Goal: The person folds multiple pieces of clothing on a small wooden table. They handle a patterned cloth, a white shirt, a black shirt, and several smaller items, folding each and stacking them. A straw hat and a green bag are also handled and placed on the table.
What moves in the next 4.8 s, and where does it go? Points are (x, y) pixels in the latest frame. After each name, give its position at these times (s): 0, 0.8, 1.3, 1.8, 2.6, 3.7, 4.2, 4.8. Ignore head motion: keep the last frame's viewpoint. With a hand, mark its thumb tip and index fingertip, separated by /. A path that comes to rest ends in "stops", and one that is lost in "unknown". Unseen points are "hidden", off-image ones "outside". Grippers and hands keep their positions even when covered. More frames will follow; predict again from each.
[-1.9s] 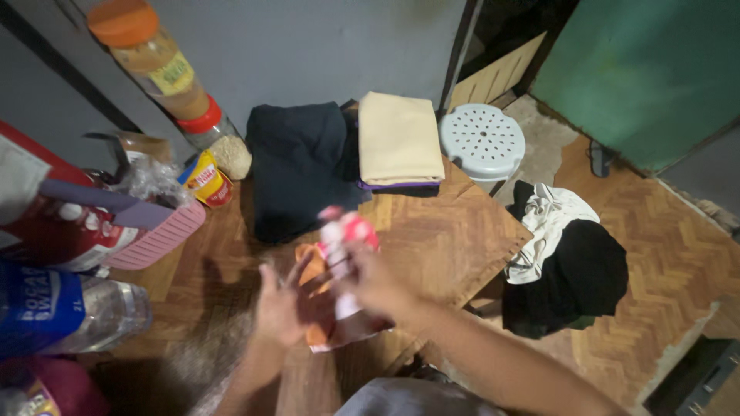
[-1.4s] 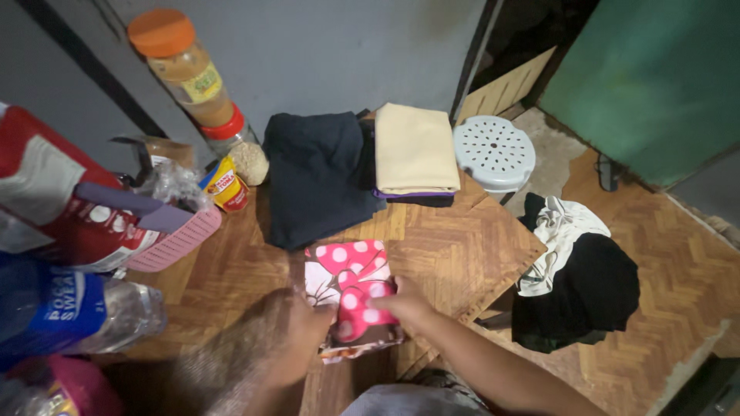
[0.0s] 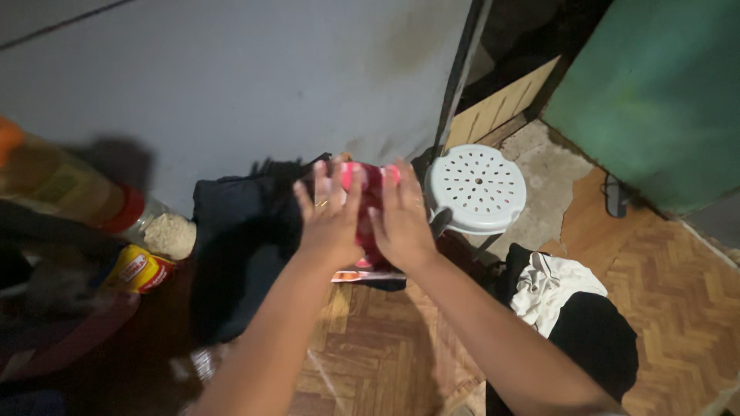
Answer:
pink polka-dot cartoon cloth: (367, 220) (393, 211) (341, 217) stops
white garment with dark trim: (553, 289) (553, 289) (546, 310) (618, 321) (632, 168) outside outside (268, 344)
left hand: (356, 252)/(346, 174) (389, 279)/(391, 190) (496, 352)/(524, 301) (576, 330)/(575, 303) outside outside/(19, 304) (72, 370)/(88, 322) (159, 334)/(166, 309)
right hand: (375, 219)/(392, 177) (400, 251)/(409, 217) (517, 346)/(512, 343) (623, 348)/(626, 360) (583, 297)/(621, 254) (202, 366)/(202, 285) (148, 327)/(160, 302) (381, 299)/(376, 271)

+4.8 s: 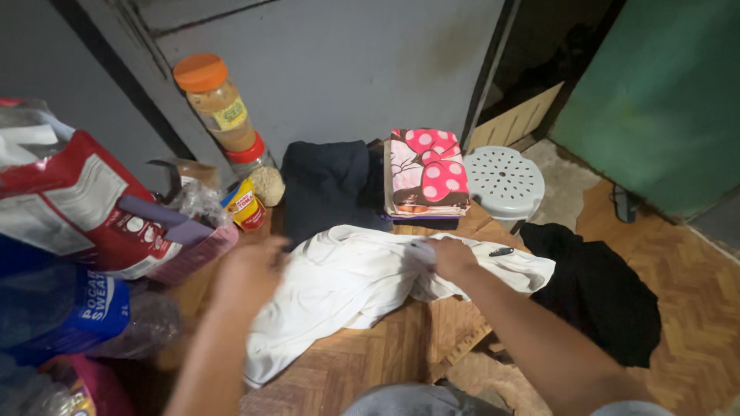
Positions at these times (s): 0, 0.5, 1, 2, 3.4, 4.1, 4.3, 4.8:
white garment with dark trim: (353, 283) (365, 287) (334, 249) (308, 181) (306, 219) (292, 279) (319, 310) (320, 241)
left hand: (278, 261)/(283, 243) (349, 254)/(354, 244) (246, 205)/(244, 207) (108, 184)/(116, 173) (19, 249)/(23, 225) (63, 312)/(71, 289) (176, 236)/(182, 226) (300, 186)/(318, 185)
right hand: (434, 265)/(428, 243) (439, 251)/(433, 242) (437, 157)/(435, 154) (576, 60)/(581, 67) (630, 122)/(626, 113) (542, 178)/(533, 156) (488, 157)/(469, 157) (359, 157)/(330, 148)

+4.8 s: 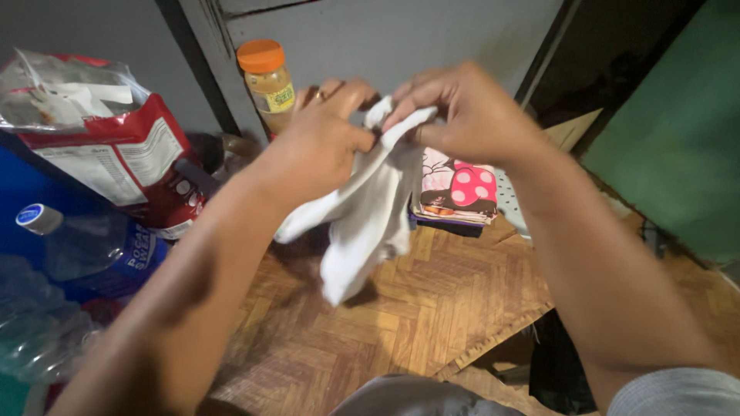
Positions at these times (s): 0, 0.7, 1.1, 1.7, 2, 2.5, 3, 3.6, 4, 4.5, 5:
white garment with dark trim: (364, 208) (405, 180) (346, 119) (349, 286) (336, 263) (340, 260) (372, 212) (463, 190) (478, 176) (491, 187) (495, 167)
black shorts: (561, 358) (561, 358) (561, 358) (561, 358) (561, 358) (561, 358) (561, 358) (561, 358) (561, 358) (561, 358) (685, 326)
left hand: (354, 157)/(369, 159) (246, 181)/(256, 160) (226, 109)/(202, 92) (300, 371)/(299, 355) (271, 274)/(272, 267) (302, 278)/(285, 286) (326, 189)/(323, 170) (445, 147)/(447, 134) (459, 141)/(464, 117) (496, 190)/(491, 160) (568, 309)/(571, 298)
right hand: (413, 137)/(391, 123) (559, 100)/(568, 92) (511, 71)/(532, 38) (443, 327)/(430, 319) (401, 233)/(400, 227) (367, 248)/(389, 239) (409, 237)/(397, 235) (430, 230)/(430, 231) (432, 236)/(424, 252) (447, 233)/(432, 236) (557, 351)/(571, 347)

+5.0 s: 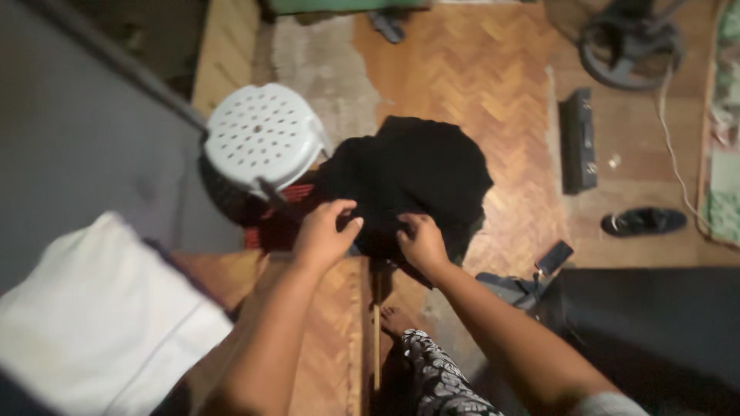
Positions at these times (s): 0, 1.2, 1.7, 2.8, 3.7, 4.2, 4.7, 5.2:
black shorts: (407, 191) (231, 343) outside outside outside outside outside hidden
left hand: (357, 220)/(350, 202) outside/(51, 354) outside outside unknown
right hand: (396, 232)/(399, 215) (417, 175)/(436, 138) outside outside outside outside unknown

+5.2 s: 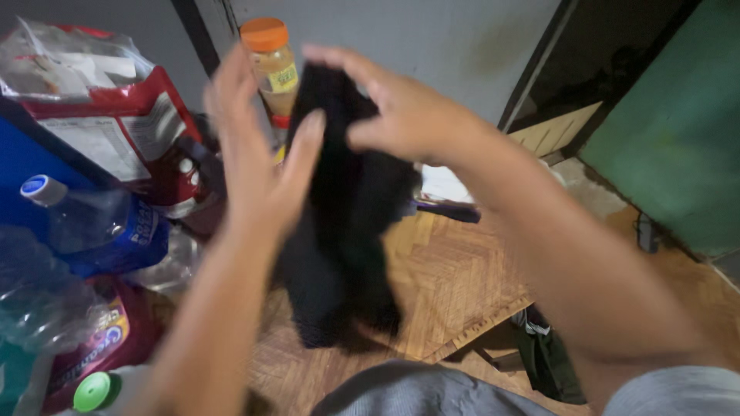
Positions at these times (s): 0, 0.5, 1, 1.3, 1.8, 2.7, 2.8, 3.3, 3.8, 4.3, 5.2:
black shorts: (341, 208) (332, 209) (377, 260) (388, 271) (338, 275) (347, 224) (358, 176) (360, 163) (372, 151) stops
bunch of small gray, striped and beige garments: (532, 321) (532, 321) (532, 321) (532, 321) (532, 321) (532, 321) (532, 321) (532, 321) (532, 321) (532, 321) (602, 279)
left hand: (333, 142)/(278, 66) (307, 281)/(319, 244) (309, 298)/(291, 265) (312, 310)/(303, 278) (278, 258)/(301, 259) (311, 244)/(296, 236) (316, 203)/(301, 187) (340, 192)/(327, 170) (364, 219)/(360, 190) (484, 228)/(492, 205) (503, 281)/(475, 279)
right hand: (339, 141)/(274, 42) (469, 193)/(454, 156) (474, 269)/(461, 239) (474, 267)/(459, 238) (358, 272)/(356, 244) (376, 237)/(380, 232) (389, 190)/(387, 181) (386, 199)/(387, 173) (371, 224)/(371, 207) (517, 314)/(513, 304) (552, 303)/(570, 271)

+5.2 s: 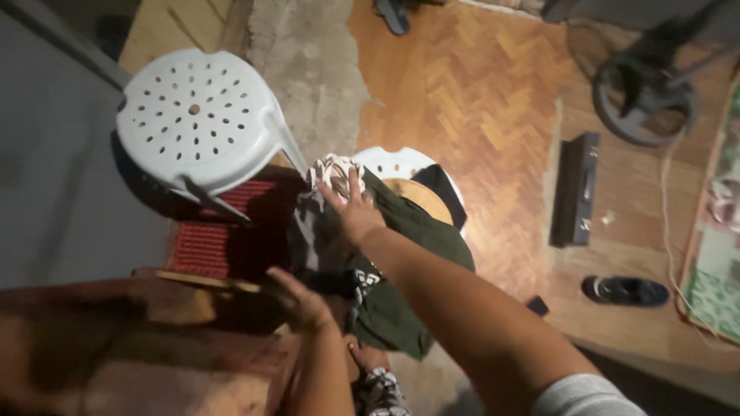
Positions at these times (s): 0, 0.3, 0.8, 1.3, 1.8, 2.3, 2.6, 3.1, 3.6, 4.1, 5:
bunch of small gray, striped and beige garments: (321, 225) (319, 217) (309, 155) hidden outside outside outside stops
pink and white patterned underwear: (338, 176) (334, 182) (361, 102) hidden outside outside outside hidden hidden hidden hidden
left hand: (281, 267)/(268, 278) (339, 255)/(314, 226) (322, 223)/(294, 157) unknown
right hand: (336, 241)/(319, 183) (339, 231)/(337, 214) (351, 178)/(356, 154) unknown

